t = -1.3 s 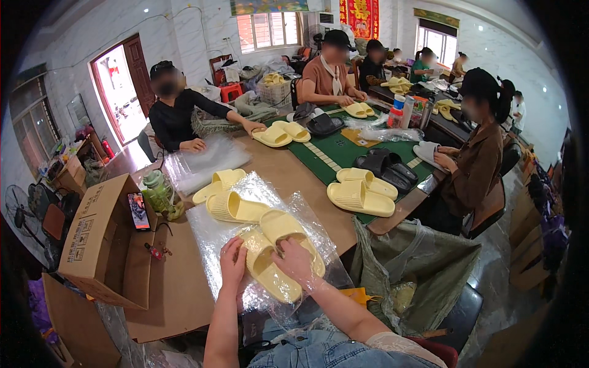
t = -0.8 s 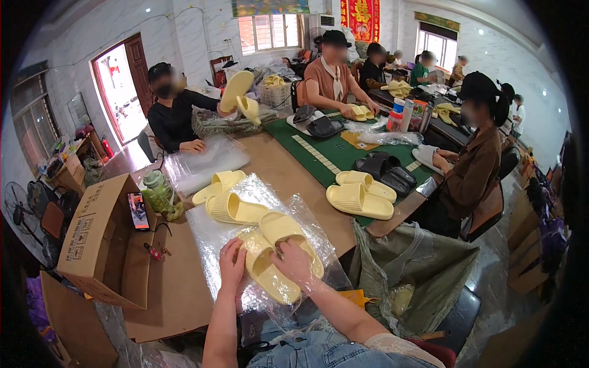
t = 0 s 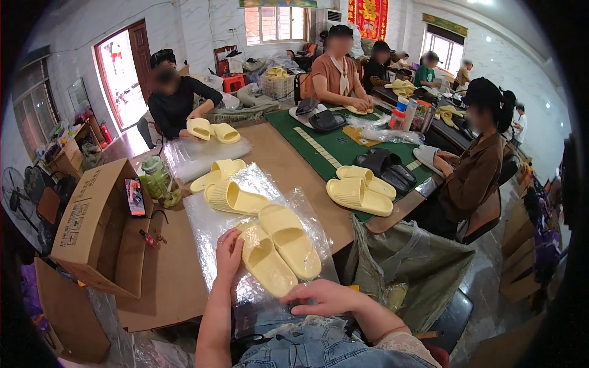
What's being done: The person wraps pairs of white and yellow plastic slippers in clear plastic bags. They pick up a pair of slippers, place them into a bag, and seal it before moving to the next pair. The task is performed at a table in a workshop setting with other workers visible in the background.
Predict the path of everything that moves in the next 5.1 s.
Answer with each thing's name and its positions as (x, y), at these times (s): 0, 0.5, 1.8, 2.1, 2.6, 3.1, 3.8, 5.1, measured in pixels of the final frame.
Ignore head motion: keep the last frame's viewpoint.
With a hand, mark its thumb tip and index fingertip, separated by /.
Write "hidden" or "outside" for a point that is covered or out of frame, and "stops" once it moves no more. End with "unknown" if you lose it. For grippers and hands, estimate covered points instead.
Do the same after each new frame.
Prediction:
bagged pair of yellow slippers: (279, 249) (276, 250) (276, 250) (287, 258) (288, 256) (289, 255) (410, 263) hidden
pair of yellow slippers: (362, 191) (362, 191) (362, 191) (362, 191) (362, 191) (362, 191) (362, 191) (351, 207)
left hand: (241, 241)/(239, 234) (242, 241)/(239, 233) (237, 240)/(231, 229) (230, 238)/(228, 229) (226, 237)/(227, 231) (228, 237)/(229, 230) (236, 240)/(232, 230) (256, 256)/(245, 240)
right hand: (296, 309)/(287, 295) (272, 265)/(290, 259) (273, 250)/(283, 244) (289, 259)/(295, 252) (285, 262)/(295, 255) (287, 257)/(293, 250) (419, 255)/(423, 251) (348, 201)/(358, 201)

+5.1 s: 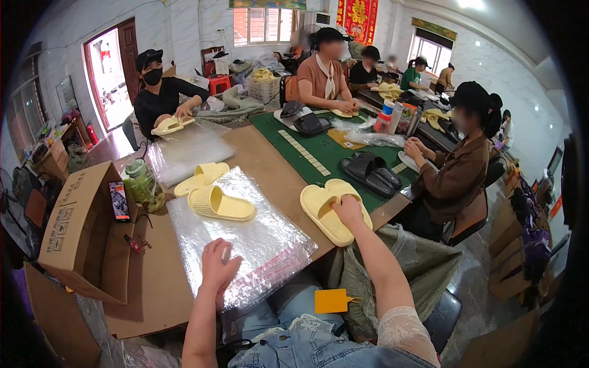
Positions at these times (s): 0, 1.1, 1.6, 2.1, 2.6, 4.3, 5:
pair of yellow slippers: (335, 211) (321, 262) (322, 263) (308, 273) (308, 277) (291, 275) (296, 278)
clear plastic bag: (241, 239) (230, 240) (233, 244) (234, 251) (238, 247) (275, 252) (288, 260)
left hand: (240, 261)/(229, 245) (254, 268)/(248, 258) (241, 270)/(237, 260) (230, 249)/(233, 251) (239, 254)/(241, 257) (269, 288)/(269, 283) (269, 290)/(270, 277)
right hand: (331, 204)/(342, 204) (328, 256)/(329, 246) (329, 255)/(329, 245) (317, 268)/(315, 257) (314, 276)/(312, 265) (293, 287)/(302, 282) (297, 276)/(308, 276)

